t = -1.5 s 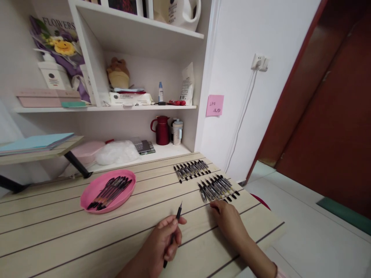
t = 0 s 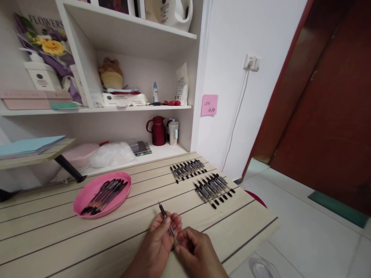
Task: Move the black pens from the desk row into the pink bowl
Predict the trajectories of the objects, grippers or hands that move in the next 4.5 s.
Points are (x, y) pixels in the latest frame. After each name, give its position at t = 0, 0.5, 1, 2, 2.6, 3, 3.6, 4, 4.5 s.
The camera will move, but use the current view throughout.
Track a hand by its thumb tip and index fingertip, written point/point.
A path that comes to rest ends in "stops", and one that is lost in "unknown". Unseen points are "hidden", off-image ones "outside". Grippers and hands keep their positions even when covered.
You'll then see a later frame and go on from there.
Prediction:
black gel pen: (169, 225) (202, 202) (202, 201) (200, 200) (198, 202) (199, 203) (199, 203) (199, 203) hidden
black gel pen: hidden hidden hidden hidden (122, 187) (161, 222) (168, 211) (159, 231) (157, 233)
black pen cap: hidden hidden hidden hidden (128, 170) (164, 196) (173, 189) (176, 191) (189, 194)
left hand: (171, 219)/(169, 214) (172, 219)/(175, 213) (173, 220)/(176, 216) unknown
right hand: (179, 249)/(179, 251) (212, 212)/(209, 214) (209, 210)/(208, 212) (210, 210)/(211, 212) (197, 206)/(201, 216) (161, 192)/(160, 199) (175, 186)/(169, 187) (178, 184)/(172, 184) (190, 198)/(190, 195)

